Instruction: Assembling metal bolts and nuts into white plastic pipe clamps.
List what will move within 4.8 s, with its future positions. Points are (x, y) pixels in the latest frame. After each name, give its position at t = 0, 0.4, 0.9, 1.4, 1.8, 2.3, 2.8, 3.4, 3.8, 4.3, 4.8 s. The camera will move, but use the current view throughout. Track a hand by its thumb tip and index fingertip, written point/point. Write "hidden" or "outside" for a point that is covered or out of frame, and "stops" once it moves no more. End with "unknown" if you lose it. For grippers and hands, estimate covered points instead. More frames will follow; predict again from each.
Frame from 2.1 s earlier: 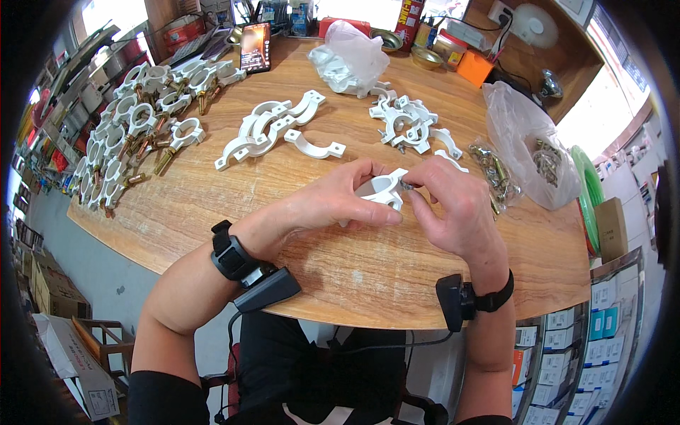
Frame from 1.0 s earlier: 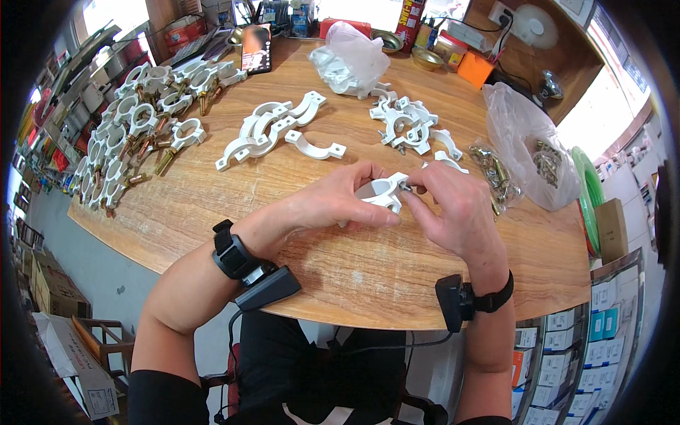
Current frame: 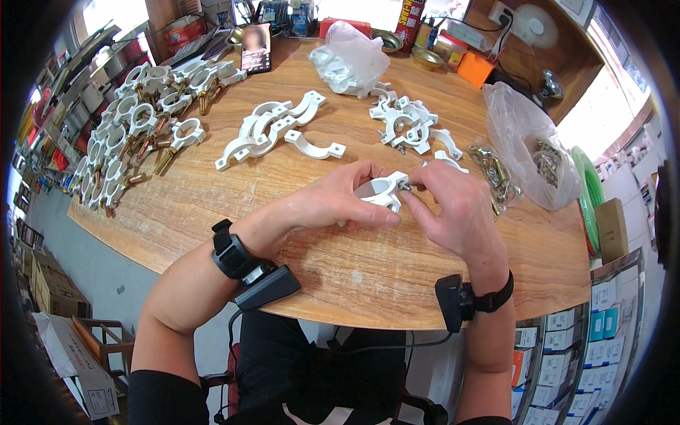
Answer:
left hand: (401, 219)/(390, 191) (401, 220)/(392, 190) (400, 219)/(390, 191) (399, 216)/(388, 189) (401, 218)/(394, 181) (397, 219)/(393, 185) (398, 221)/(392, 188) (394, 227)/(392, 188) (388, 223)/(391, 186) stops

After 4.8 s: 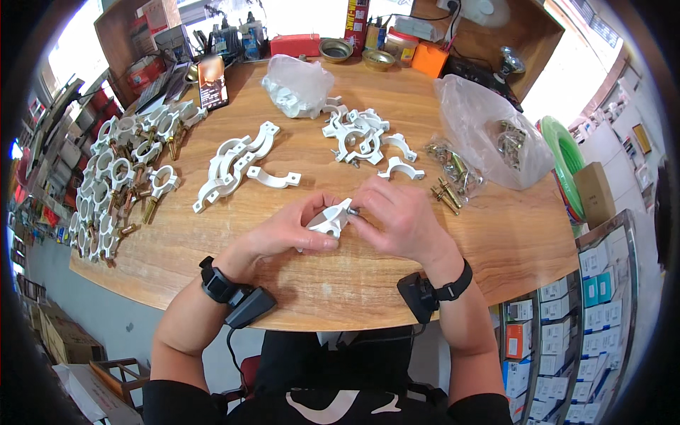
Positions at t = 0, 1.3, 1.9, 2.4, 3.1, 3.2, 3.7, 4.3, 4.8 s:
left hand: (338, 244)/(344, 210) (338, 240)/(346, 213) (337, 240)/(346, 215) (337, 243)/(347, 215) (334, 243)/(348, 219) (335, 242)/(347, 219) (353, 248)/(339, 194) (351, 248)/(332, 185) (352, 249)/(330, 185)
right hand: (358, 217)/(361, 205) (357, 217)/(361, 204) (359, 216)/(361, 205) (362, 217)/(359, 208) (356, 222)/(361, 208) (356, 222)/(360, 208) (357, 209)/(365, 198) (350, 200)/(359, 196) (351, 196)/(355, 198)

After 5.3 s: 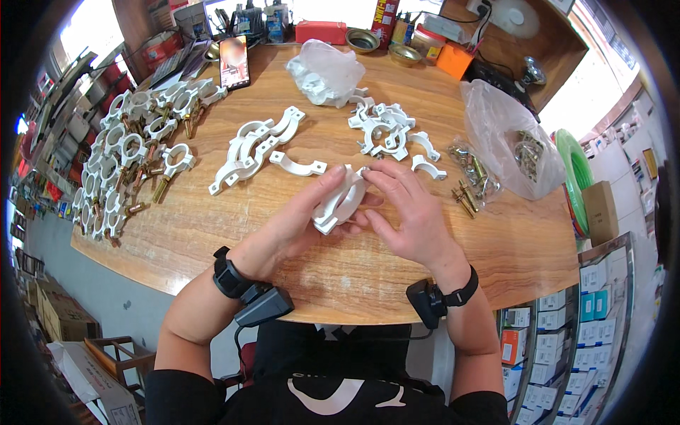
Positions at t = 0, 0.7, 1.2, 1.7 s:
white plastic pipe clamp: (341, 200) (347, 190) (379, 176) (364, 188)
left hand: (337, 164)/(369, 188) (319, 154)/(371, 186) (342, 180)/(362, 159) (347, 180)/(356, 159)
right hand: (376, 207)/(372, 174) (370, 206)/(373, 180) (400, 176)/(392, 172) (376, 203)/(382, 203)

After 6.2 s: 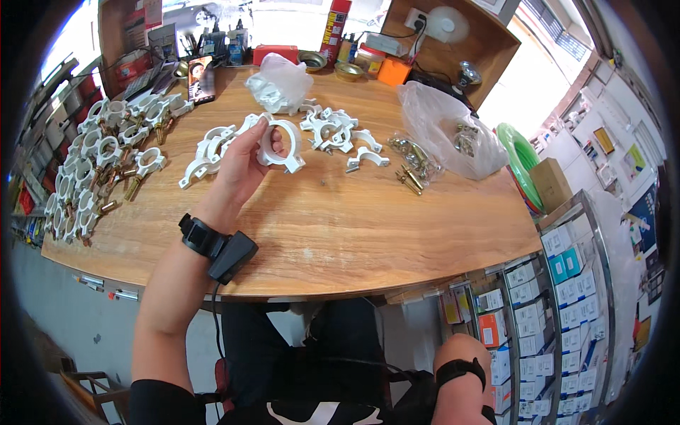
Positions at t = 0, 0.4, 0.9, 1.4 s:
white plastic pipe clamp: (278, 143) (292, 147) (304, 177) (316, 187)
small silver screw: (352, 170) (352, 173) (353, 175) (328, 165)
left hand: (260, 119)/(275, 128) (279, 117)/(291, 128) (293, 144)/(301, 167) (306, 159)/(314, 175)

